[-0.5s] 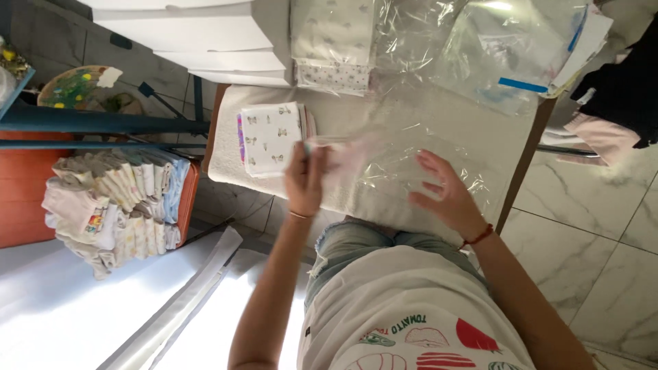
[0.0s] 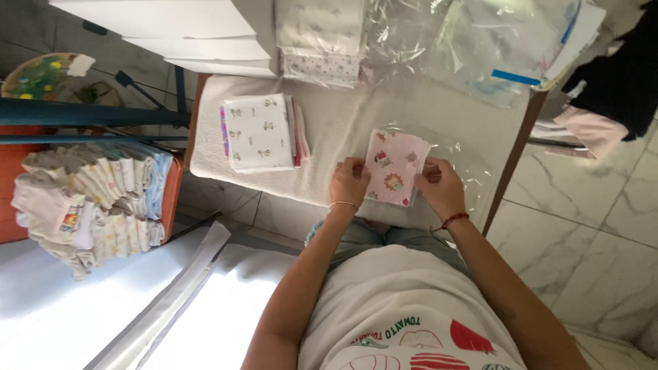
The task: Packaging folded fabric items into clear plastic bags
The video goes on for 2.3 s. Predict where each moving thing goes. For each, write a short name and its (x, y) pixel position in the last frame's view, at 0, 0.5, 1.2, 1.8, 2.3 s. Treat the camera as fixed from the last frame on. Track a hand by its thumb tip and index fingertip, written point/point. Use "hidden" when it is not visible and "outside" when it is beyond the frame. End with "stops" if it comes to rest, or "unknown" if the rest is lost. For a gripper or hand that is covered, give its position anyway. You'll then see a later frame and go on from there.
left hand: (368, 174)/(361, 164) (367, 165)/(364, 162) (379, 169)/(370, 166) (400, 176)/(389, 169) (393, 183)/(385, 152)
right hand: (415, 177)/(427, 162) (407, 171)/(418, 174) (414, 172)/(426, 172) (412, 171)/(420, 172) (428, 177)/(435, 170)

